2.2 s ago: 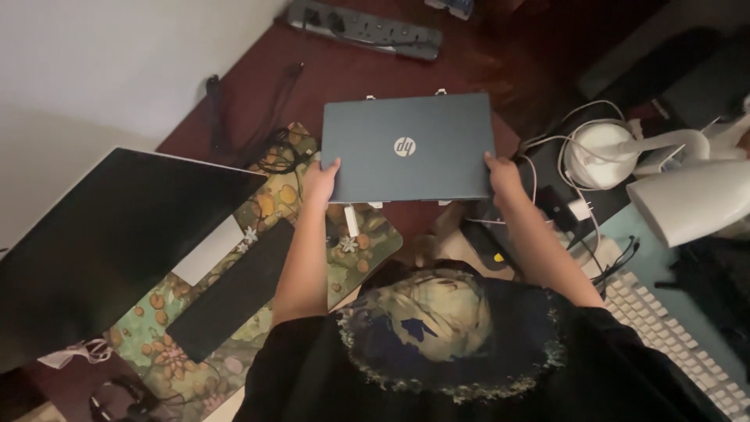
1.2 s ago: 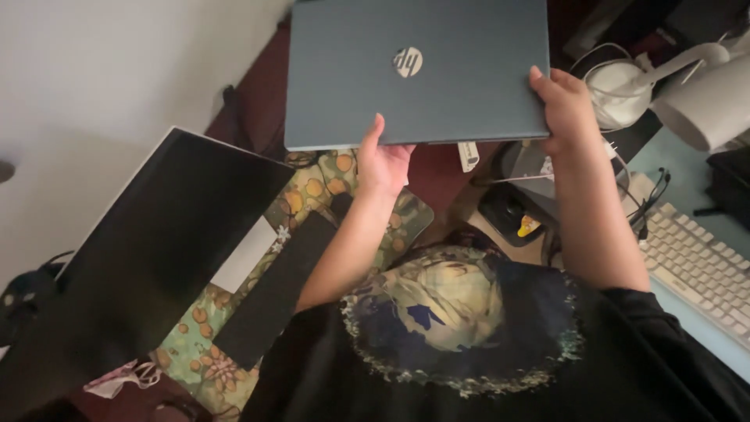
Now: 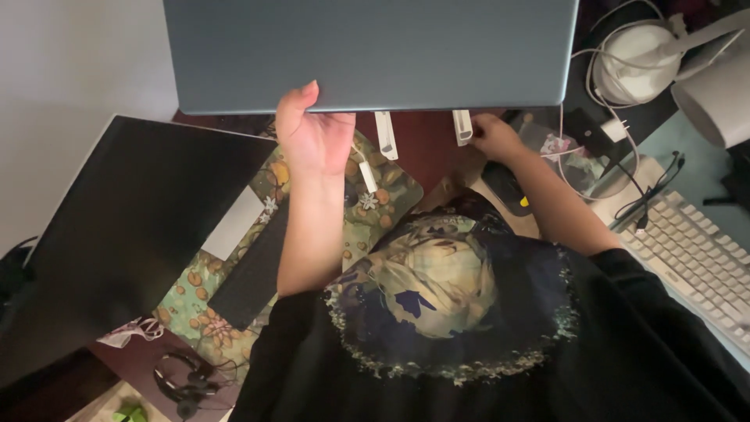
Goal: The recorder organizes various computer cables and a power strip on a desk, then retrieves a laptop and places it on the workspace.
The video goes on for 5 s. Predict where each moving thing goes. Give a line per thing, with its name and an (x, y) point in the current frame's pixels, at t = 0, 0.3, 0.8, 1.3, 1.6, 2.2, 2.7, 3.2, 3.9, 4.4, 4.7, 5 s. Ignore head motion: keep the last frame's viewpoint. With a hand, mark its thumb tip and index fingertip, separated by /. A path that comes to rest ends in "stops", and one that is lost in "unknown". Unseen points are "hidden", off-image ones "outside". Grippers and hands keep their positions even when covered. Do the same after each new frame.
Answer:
blue-gray HP laptop: (370, 52) (368, 56) (380, 69) (387, 74) (386, 70) (401, 77) (408, 70) (397, 60) (430, 65) (419, 90) (413, 92) (406, 84)
white laptop stand: (424, 129) (423, 131) (417, 139) hidden hidden hidden (391, 143) outside stops
left hand: (309, 87)/(306, 64) (311, 93)/(311, 71) (316, 100)/(319, 75) (320, 102)/(327, 72) (321, 105)/(325, 73) (339, 118)/(344, 86) (362, 115)/(366, 89) (368, 115)/(364, 89) (318, 98)/(326, 99) (333, 112)/(329, 120) (333, 112)/(332, 119) (330, 101)/(327, 109)
right hand: (469, 140)/(469, 127) (466, 136)/(465, 121) (457, 130)/(460, 112) unknown

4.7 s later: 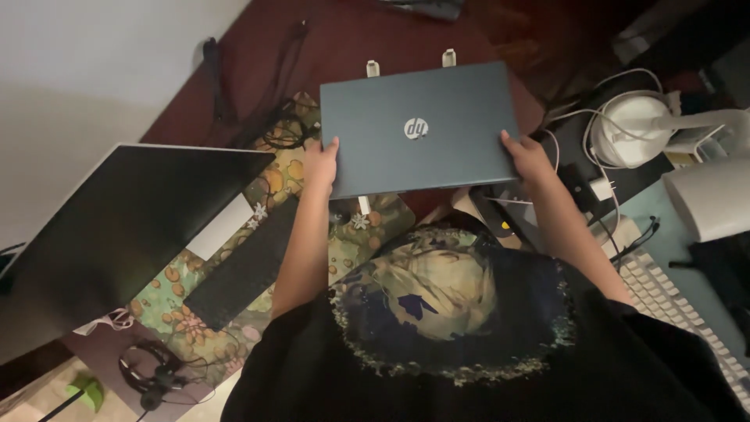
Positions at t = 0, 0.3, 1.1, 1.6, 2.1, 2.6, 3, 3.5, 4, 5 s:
black power adapter with cable: hidden hidden hidden hidden hidden hidden (475, 35) (490, 0) (514, 48) (541, 84)
left hand: (336, 138)/(333, 142) (334, 125)/(330, 131) (334, 123)/(328, 124) (388, 181)/(378, 150) (389, 190)/(378, 149) (444, 155)/(431, 121) (469, 135)/(460, 107) (499, 74)/(486, 49) (516, 4)/(531, 27) (551, 110)/(545, 107)
right hand: (503, 133)/(500, 141) (496, 124)/(491, 130) (492, 121)/(493, 129) (439, 180)/(449, 145) (437, 181)/(450, 145) (506, 43)/(506, 33) (469, 36)/(475, 30) (486, 9)/(492, 7) (534, 77)/(525, 60) (554, 78)/(554, 71)

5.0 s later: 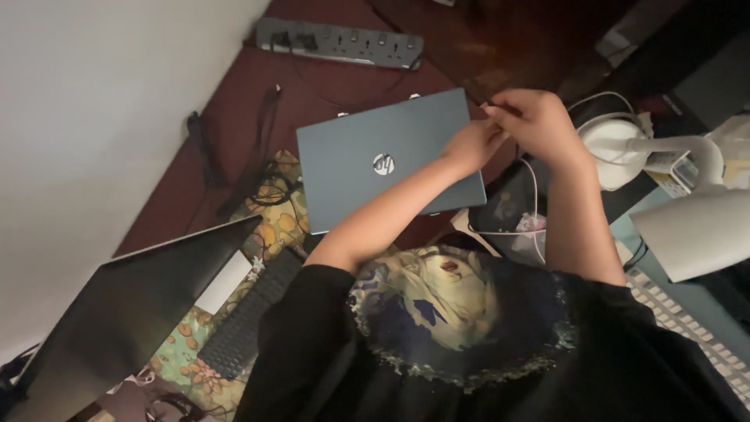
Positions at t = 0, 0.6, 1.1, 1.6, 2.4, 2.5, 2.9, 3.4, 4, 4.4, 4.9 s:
black power adapter with cable: (490, 111) (524, 95) (530, 104) (497, 82) (528, 96) (527, 96) (523, 88) (548, 36) (518, 26) (505, 51) (534, 109)
left hand: (508, 131)/(504, 128) (532, 83)/(539, 84) (520, 119)/(521, 73) (509, 100)/(494, 77) (533, 82)/(526, 72) (533, 86)/(526, 75) (535, 92)/(524, 73) (535, 29)/(532, 11) (494, 27)/(494, 1) (479, 58)/(474, 35) (522, 92)/(527, 74)
right hand: (493, 111)/(493, 103) (524, 98)/(529, 98) (565, 50)/(568, 59) (530, 101)/(530, 66) (539, 119)/(537, 122) (542, 122)/(537, 123) (562, 82)/(560, 81) (539, 92)/(552, 73) (549, 114)/(571, 106) (578, 99)/(592, 95) (566, 129)/(567, 105)

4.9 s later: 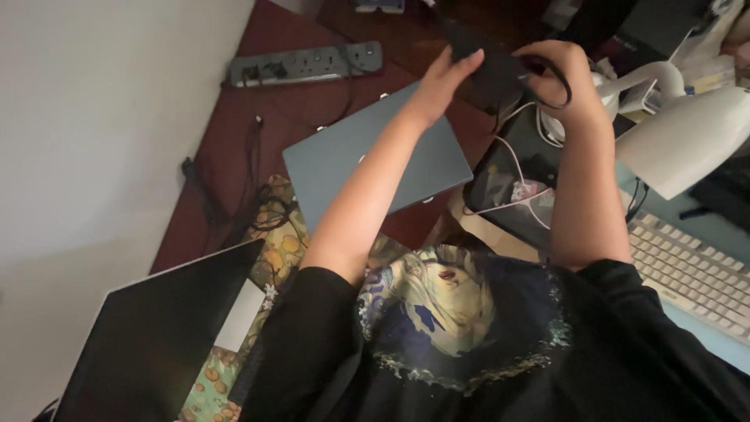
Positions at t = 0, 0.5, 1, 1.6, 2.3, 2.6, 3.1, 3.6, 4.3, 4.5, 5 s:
black power adapter with cable: (490, 68) (492, 47) (475, 47) (468, 27) (451, 27) (452, 29) (435, 9) (415, 8) (438, 59) (469, 110) (480, 176)
left hand: (473, 53)/(476, 39) (478, 32)/(486, 33) (453, 31)/(462, 41) (441, 15)/(455, 23) (425, 22)/(450, 44) (426, 26)/(451, 45) (402, 11)/(432, 29) (381, 16)/(417, 32) (406, 67)/(439, 84) (436, 107)/(457, 121) (459, 172)/(469, 178)
right hand: (524, 79)/(519, 56) (500, 110)/(526, 98) (500, 92)/(504, 85) (495, 66)/(494, 86) (489, 104)/(485, 87) (489, 98)/(494, 93) (489, 108)/(509, 94) (497, 102)/(500, 93) (512, 147)/(511, 150) (526, 169)/(530, 149) (546, 194)/(511, 191)

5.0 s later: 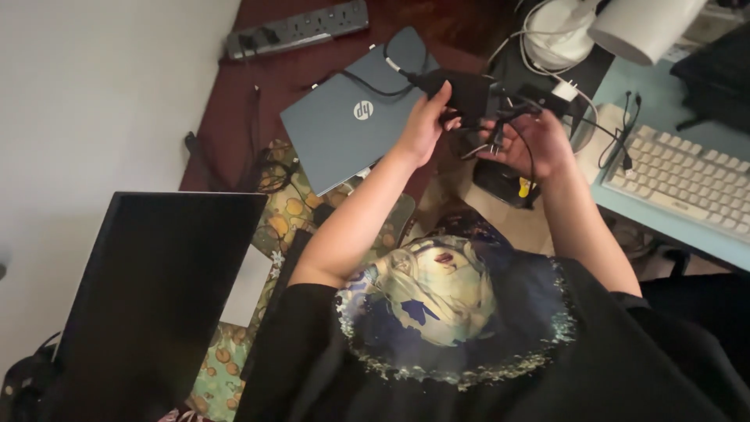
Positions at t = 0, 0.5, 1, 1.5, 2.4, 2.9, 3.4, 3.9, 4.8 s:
black power adapter with cable: (466, 94) (483, 122) (489, 118) (489, 115) (495, 39) (538, 57) (527, 98) (577, 97) (557, 91)
left hand: (445, 85)/(456, 94) (463, 110)/(468, 108) (488, 119)/(487, 121) (478, 104)/(476, 106) (473, 29)/(483, 56) (515, 54)/(517, 76) (542, 101)/(532, 111) (575, 84)/(560, 102) (538, 124)/(541, 120)
right hand: (532, 105)/(499, 109) (508, 128)/(493, 133) (500, 116)/(497, 118) (507, 89)/(502, 92) (543, 119)/(552, 117) (568, 153)/(580, 136) (592, 166)/(585, 179) (652, 163)/(646, 174) (593, 139)/(589, 146)

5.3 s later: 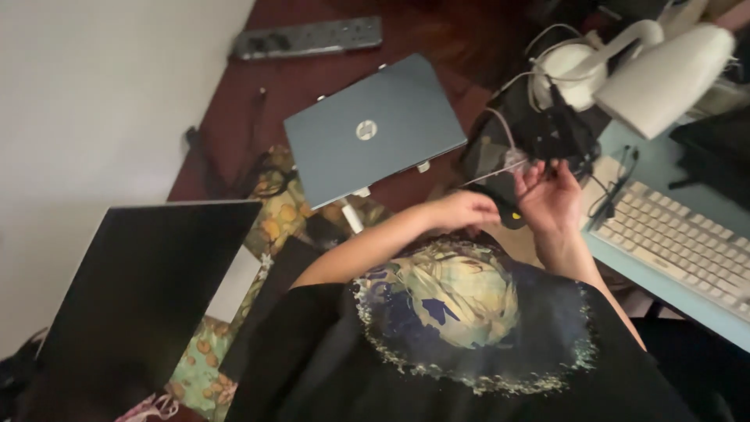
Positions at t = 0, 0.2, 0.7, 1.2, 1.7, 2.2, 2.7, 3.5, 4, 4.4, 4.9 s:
black power adapter with cable: (565, 123) (562, 121) (541, 124) (543, 102) (565, 114) (556, 120) (564, 121) (574, 150) (582, 148) (584, 128) (587, 120)
flat black phone-like device: hidden hidden hidden (518, 125) (518, 125) (518, 125) (518, 125) (542, 136) (537, 133) (527, 133) (489, 113)
left hand: (497, 220)/(496, 222) (460, 185)/(460, 182) (429, 145)/(430, 141) (448, 122)/(449, 120) (463, 128)/(463, 122) (436, 135)/(434, 132) (465, 146)/(462, 143) (522, 137)/(547, 121) (526, 136)/(531, 123) (531, 136)/(531, 121) (487, 125)/(488, 108)
right hand: (564, 161)/(556, 164) (542, 163)/(530, 153) (491, 148)/(494, 154) (540, 123)/(556, 91) (468, 91)/(470, 72) (450, 80)/(451, 78) (479, 155)/(473, 153) (660, 175)/(642, 176) (639, 132)/(631, 137) (643, 115)/(643, 113) (624, 121)/(638, 118)

